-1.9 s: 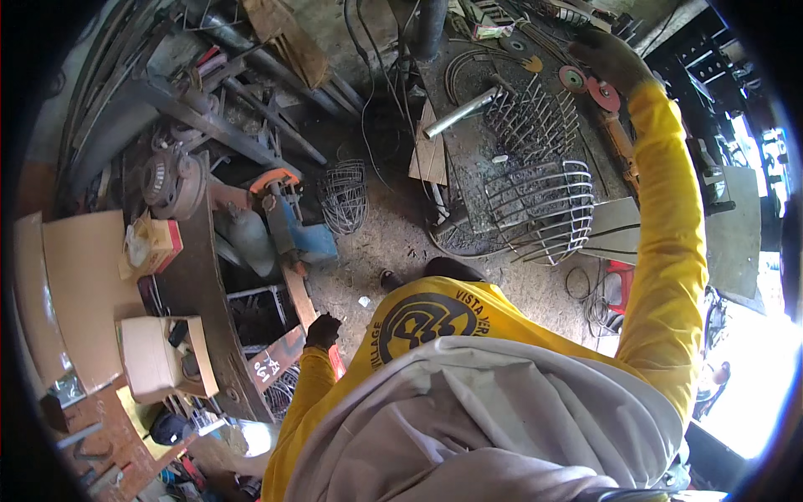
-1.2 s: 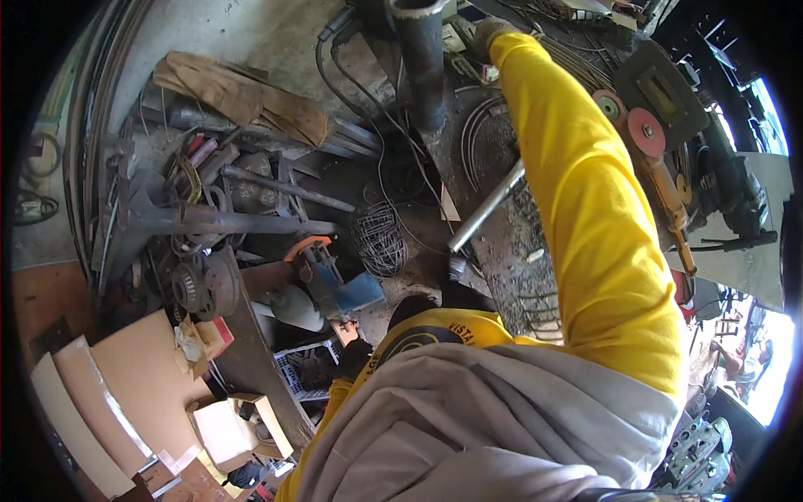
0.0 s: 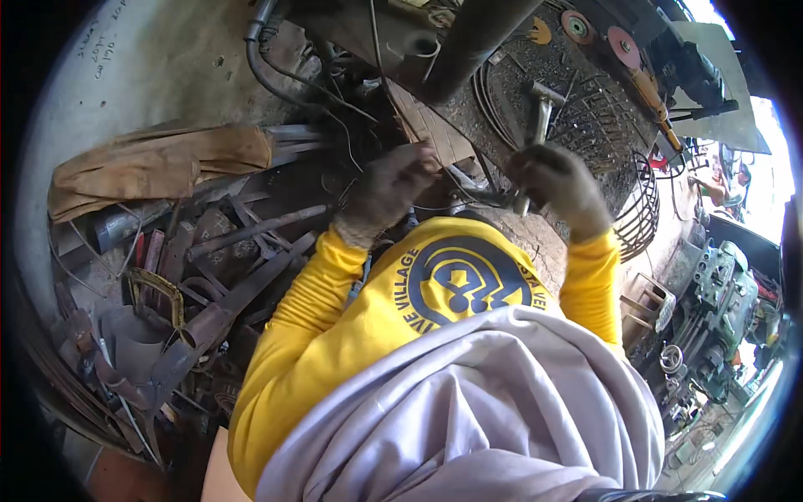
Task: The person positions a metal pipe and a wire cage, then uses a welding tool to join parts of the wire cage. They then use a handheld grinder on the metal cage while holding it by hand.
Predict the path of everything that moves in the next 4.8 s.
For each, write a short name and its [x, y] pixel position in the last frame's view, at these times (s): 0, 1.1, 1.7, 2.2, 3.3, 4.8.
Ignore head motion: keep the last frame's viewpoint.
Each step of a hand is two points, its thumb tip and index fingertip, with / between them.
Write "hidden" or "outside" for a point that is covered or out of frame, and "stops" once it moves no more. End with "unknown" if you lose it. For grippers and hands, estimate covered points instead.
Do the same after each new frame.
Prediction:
left hand: [422, 168]/[428, 154] [419, 91]/[412, 101] [406, 105]/[400, 109] [408, 103]/[403, 117] [405, 127]/[400, 133] [424, 116]/[413, 57]
right hand: [528, 166]/[515, 158] [544, 193]/[551, 176] [535, 194]/[542, 177] [529, 195]/[536, 178] [443, 166]/[489, 101] [430, 131]/[459, 75]

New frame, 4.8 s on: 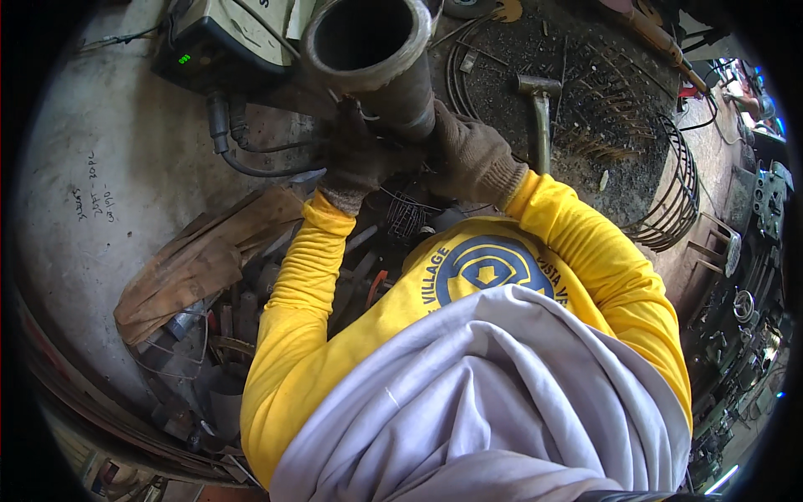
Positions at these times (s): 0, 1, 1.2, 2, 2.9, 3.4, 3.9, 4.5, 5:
left hand: [415, 153]/[377, 99] [421, 160]/[398, 108] [407, 154]/[394, 115] [425, 141]/[403, 101] [417, 140]/[405, 110] [415, 148]/[402, 108] [427, 146]/[410, 102] [434, 139]/[416, 98] [420, 156]/[416, 113]
right hand: [422, 175]/[429, 101] [425, 171]/[437, 92] [420, 163]/[461, 102] [426, 114]/[415, 102] [466, 106]/[434, 81] [440, 100]/[418, 94] [440, 93]/[421, 94] [466, 80]/[426, 80] [439, 79]/[416, 94]

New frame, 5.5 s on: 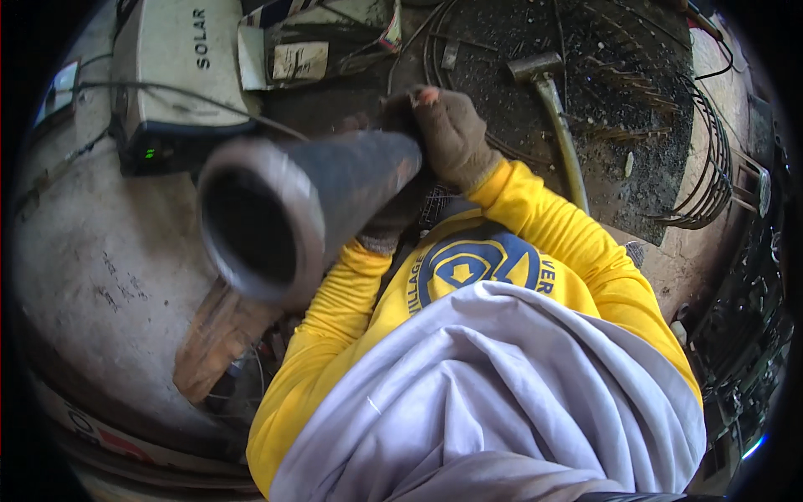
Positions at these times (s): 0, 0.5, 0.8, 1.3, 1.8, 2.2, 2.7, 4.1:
short thin metal rod: hidden [433, 155] [422, 168] [428, 186] [427, 153] stops
left hand: [445, 160]/[421, 105] [433, 150]/[382, 127] [413, 177]/[376, 155] [407, 181]/[415, 172] [419, 171]/[416, 146] [422, 171]/[419, 145] [407, 169]/[380, 145] [422, 169]/[378, 112]
right hand: [421, 92]/[408, 116] [446, 147]/[449, 139] [443, 153]/[445, 147] [449, 184]/[450, 174] [447, 155]/[451, 153] [450, 150]/[451, 148] [453, 143]/[452, 146] [451, 150]/[450, 140]

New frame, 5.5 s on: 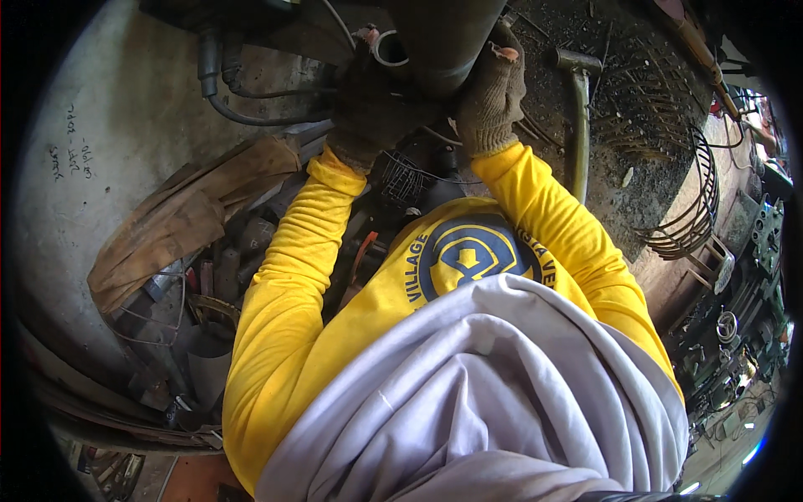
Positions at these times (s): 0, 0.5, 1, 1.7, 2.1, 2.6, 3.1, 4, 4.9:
short thin metal rod: hidden hidden [457, 98] [451, 103] [452, 102] [448, 104] [429, 135] [444, 99] [445, 101]
left hand: [440, 104]/[412, 50] [439, 112]/[420, 67] [444, 111]/[408, 47] [435, 99]/[423, 57] [433, 90]/[412, 47] [427, 113]/[428, 99] [399, 130]/[408, 129] [419, 97]/[427, 84] [422, 101]/[422, 88]
right hand: [508, 52]/[484, 26] [510, 40]/[467, 17] [483, 87]/[486, 74] [473, 94]/[467, 77] [473, 94]/[469, 74] [468, 96]/[463, 70] [455, 120]/[459, 111] [471, 93]/[467, 93] [468, 91]/[460, 90]

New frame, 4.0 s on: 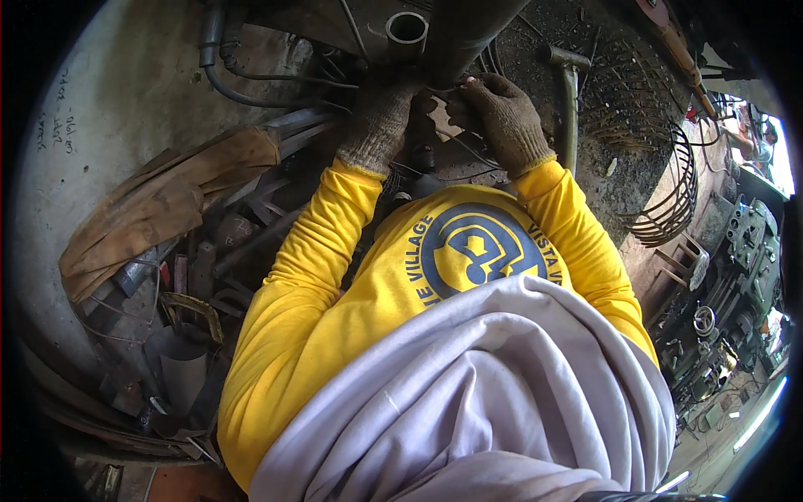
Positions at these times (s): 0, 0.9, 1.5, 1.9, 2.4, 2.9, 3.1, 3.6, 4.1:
short thin metal rod: [443, 89] [444, 90] [458, 88] [453, 88] [447, 88] [442, 88] [437, 94] [437, 94] [446, 117]
left hand: [419, 86]/[426, 75] [425, 87]/[424, 76] [433, 90]/[425, 48] [445, 92]/[416, 33] [448, 87]/[423, 38] [437, 94]/[406, 60] [412, 101]/[407, 80] [411, 83]/[420, 82] [417, 120]/[423, 135]
right hand: [469, 85]/[464, 85] [468, 82]/[458, 82] [519, 56]/[505, 42] [437, 54]/[476, 15] [481, 38]/[492, 15] [470, 80]/[464, 78] [464, 84]/[457, 85] [462, 86]/[454, 88] [468, 95]/[456, 96]

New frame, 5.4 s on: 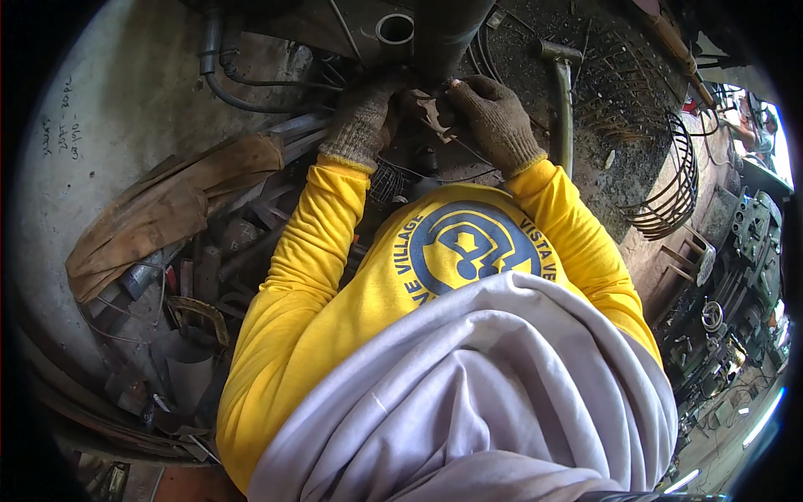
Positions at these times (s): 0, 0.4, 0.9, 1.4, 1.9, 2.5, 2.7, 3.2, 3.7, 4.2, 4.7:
short thin metal rod: [430, 97] [430, 93] [436, 91] [437, 90] [438, 90] [439, 89] [455, 83] [447, 84] [440, 85] [434, 86] [428, 108]
left hand: [407, 73]/[409, 65] [405, 76]/[407, 61] [411, 84]/[419, 75] [413, 84]/[423, 73] [415, 81]/[378, 29] [425, 96]/[390, 21] [428, 95]/[402, 24] [440, 99]/[394, 33] [437, 92]/[400, 40] [424, 94]/[403, 74] [405, 107]/[412, 101]
right hand: [453, 86]/[448, 90] [454, 81]/[448, 84] [457, 80]/[450, 85] [456, 79]/[449, 84] [457, 79]/[450, 82] [480, 65]/[474, 66] [505, 45]/[486, 26] [428, 61]/[458, 12] [468, 52]/[482, 30] [456, 73]/[456, 75] [457, 98]/[450, 92]

